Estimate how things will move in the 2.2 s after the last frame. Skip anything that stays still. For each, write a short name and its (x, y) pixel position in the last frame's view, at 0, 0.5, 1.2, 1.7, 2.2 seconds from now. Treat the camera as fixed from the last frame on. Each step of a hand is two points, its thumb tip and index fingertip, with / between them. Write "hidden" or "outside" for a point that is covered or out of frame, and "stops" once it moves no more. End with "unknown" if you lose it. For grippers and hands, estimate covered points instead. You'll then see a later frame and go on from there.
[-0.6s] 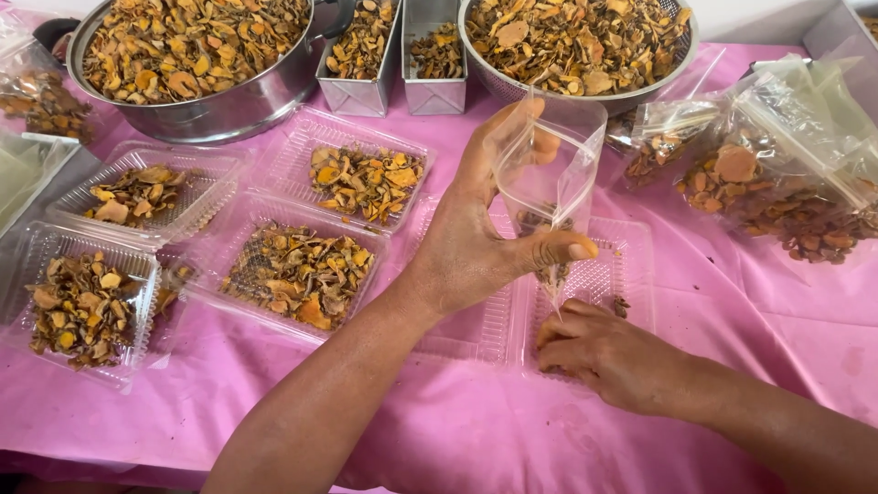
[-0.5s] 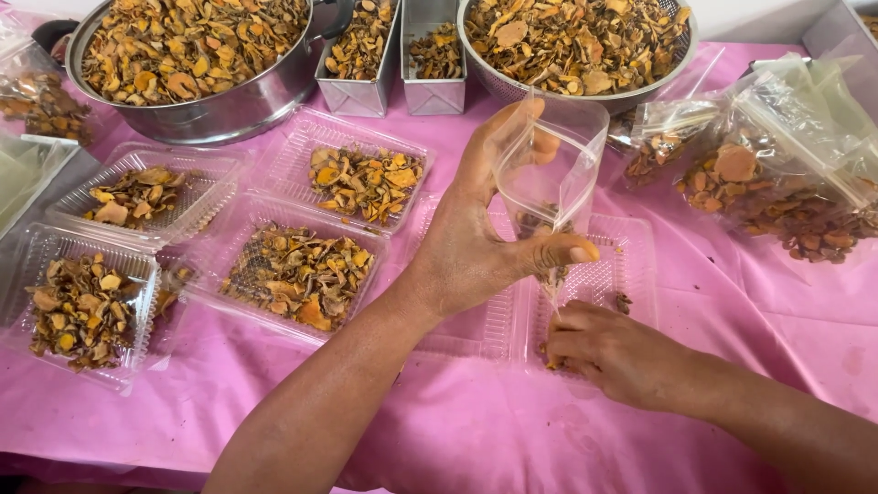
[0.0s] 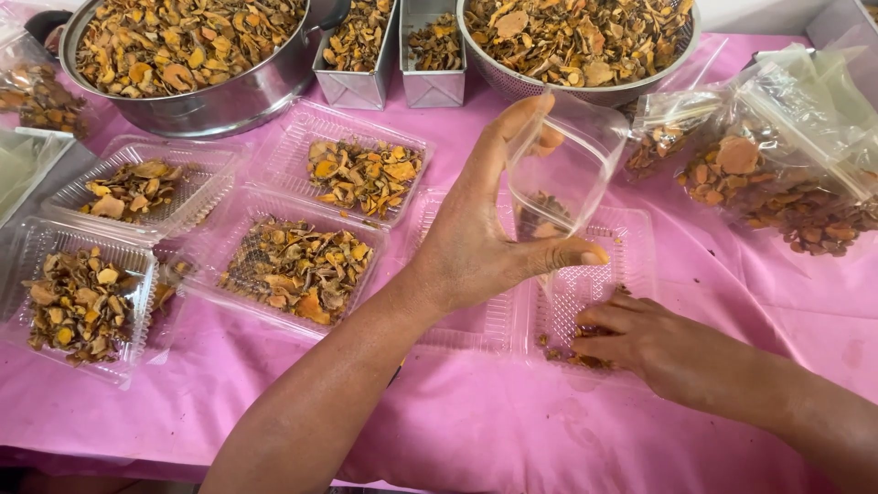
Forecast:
clear zip bag with dried turmeric: (561, 185) (573, 207) (574, 226) stops
pinch of dried turmeric pieces: (593, 331) (591, 328) (602, 209) hidden hidden
left hand: (593, 258)/(543, 101) (582, 271)/(561, 135) (591, 292)/(573, 160) (598, 300)/(577, 162) (597, 302)/(579, 159)
right hand: (642, 354)/(562, 350) (604, 341)/(585, 341) (604, 208)/(592, 195) (601, 213)/(591, 206) (641, 330)/(630, 283)

